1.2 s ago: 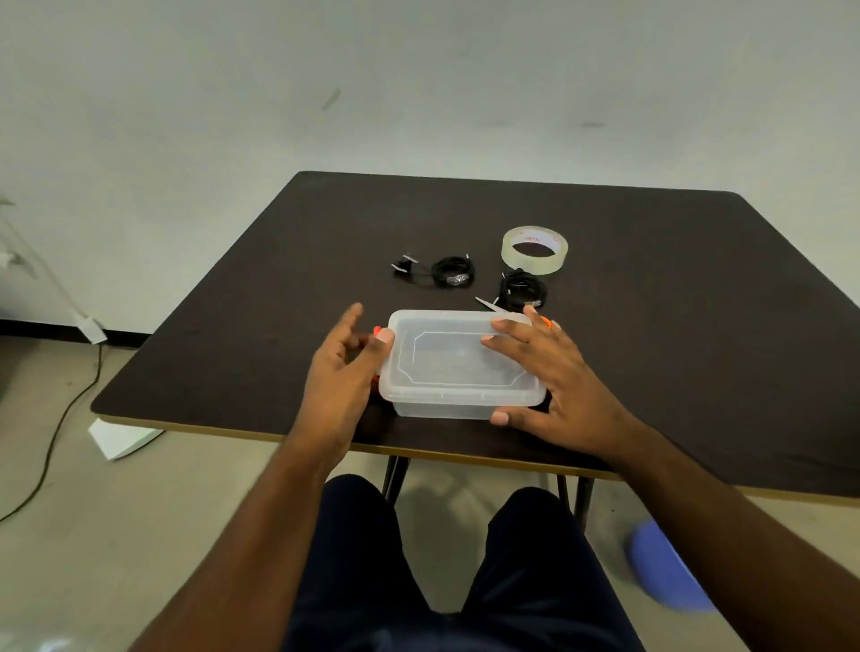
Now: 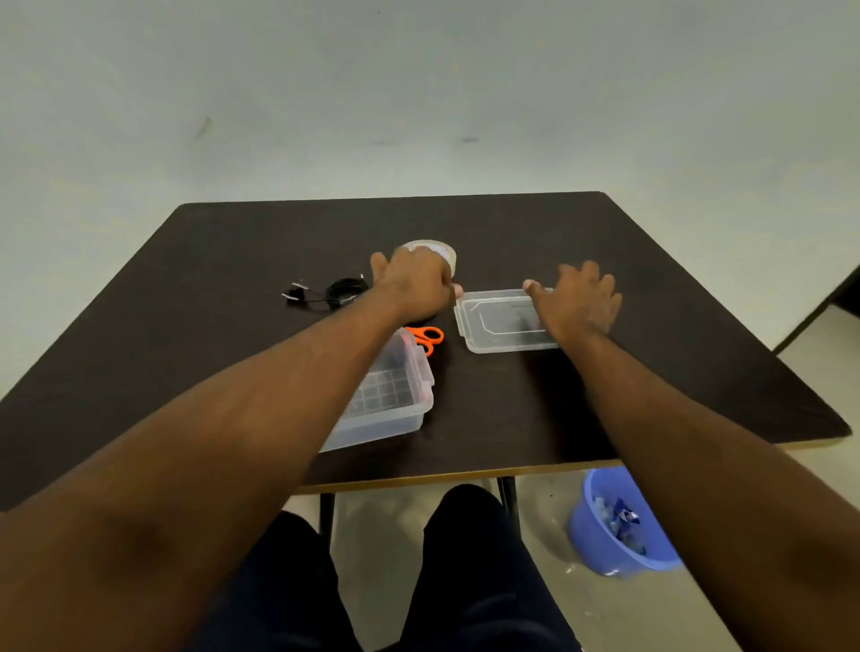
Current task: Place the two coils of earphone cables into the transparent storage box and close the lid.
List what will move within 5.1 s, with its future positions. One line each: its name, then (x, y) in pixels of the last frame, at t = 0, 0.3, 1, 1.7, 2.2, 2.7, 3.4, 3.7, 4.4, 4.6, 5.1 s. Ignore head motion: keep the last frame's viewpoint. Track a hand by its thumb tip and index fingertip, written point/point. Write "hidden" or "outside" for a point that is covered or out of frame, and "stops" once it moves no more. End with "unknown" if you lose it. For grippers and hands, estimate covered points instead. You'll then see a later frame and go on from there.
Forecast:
transparent storage box with red latches: (380, 397) (380, 397) (380, 397) (380, 397) (380, 397) (380, 397) (380, 397) (380, 397) (380, 397) (363, 403) (370, 397)
transparent plastic lid: (517, 320) (509, 316) (509, 316) (509, 316) (509, 316) (505, 322) (341, 306) (328, 398) (329, 394) (337, 390) (349, 385)
coiled black earphone cable: (347, 292) (359, 290) (333, 211) (307, 375) (312, 402) (309, 399) (309, 399) hidden hidden hidden hidden
coiled black earphone cable: (407, 305) (410, 305) (375, 231) (369, 373) (377, 388) (374, 394) (374, 394) hidden hidden hidden hidden
left hand: (458, 283)/(441, 293) (358, 295)/(359, 285) (307, 200)/(321, 199) (286, 340)/(318, 327) (324, 362)/(346, 351) (377, 317)/(387, 318) (286, 307)/(266, 247) (267, 388)/(259, 349) (279, 385)/(287, 387) (283, 383)/(279, 402) (290, 369)/(281, 390)
right hand: (531, 279)/(559, 275) (418, 302)/(414, 297) (385, 212)/(382, 218) (375, 343)/(366, 344) (368, 351)/(355, 348) (475, 345)/(471, 325) (319, 215)/(323, 227) (290, 323)/(300, 338) (285, 331)/(309, 349) (302, 334)/(349, 346) (360, 321)/(416, 358)

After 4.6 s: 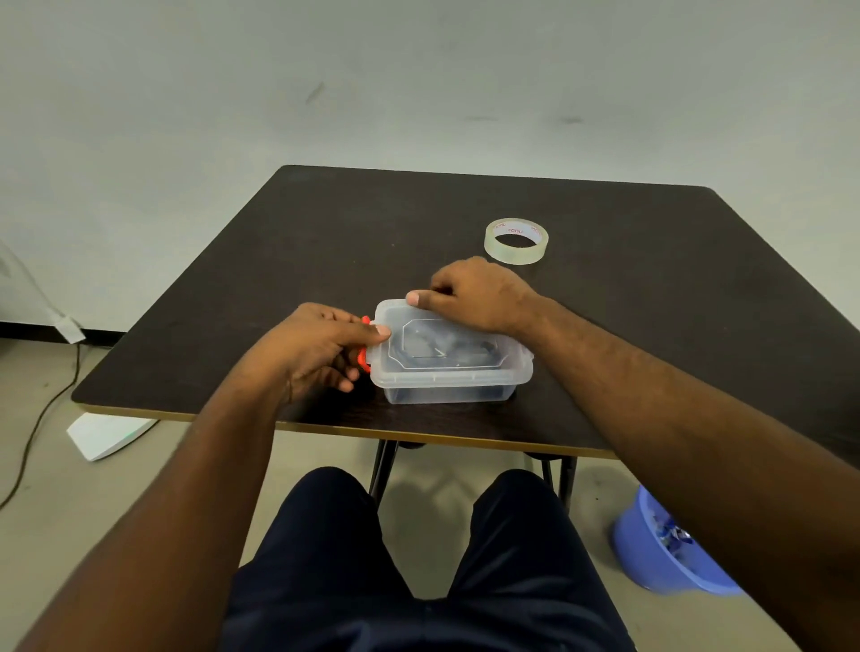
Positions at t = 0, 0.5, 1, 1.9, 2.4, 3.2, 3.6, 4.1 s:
transparent storage box with red latches: (449, 367) (455, 364) (451, 366) (683, 197) (664, 187) (673, 182) stops
transparent plastic lid: (449, 344) (456, 343) (455, 348) (700, 161) (675, 160) stops
orange-handled scissors: (510, 312) (510, 312) (510, 312) (510, 312) (508, 309) (505, 305) (552, 262) (649, 225)
roll of clear tape: (516, 241) (516, 241) (516, 241) (516, 241) (519, 241) (523, 241) (643, 227) (715, 229)
left hand: (388, 334)/(382, 351) (393, 323)/(382, 341) (385, 324)/(381, 346) (653, 169)/(652, 168) (639, 161)/(628, 181) (491, 311)/(478, 307) (537, 275)/(531, 281) (642, 239)/(637, 231)
right hand: (407, 291)/(446, 310) (463, 286)/(508, 330) (460, 287)/(511, 293) (714, 199)/(727, 180) (690, 182)/(701, 168) (542, 259)/(526, 251) (654, 241)/(643, 235) (724, 243)/(716, 237)

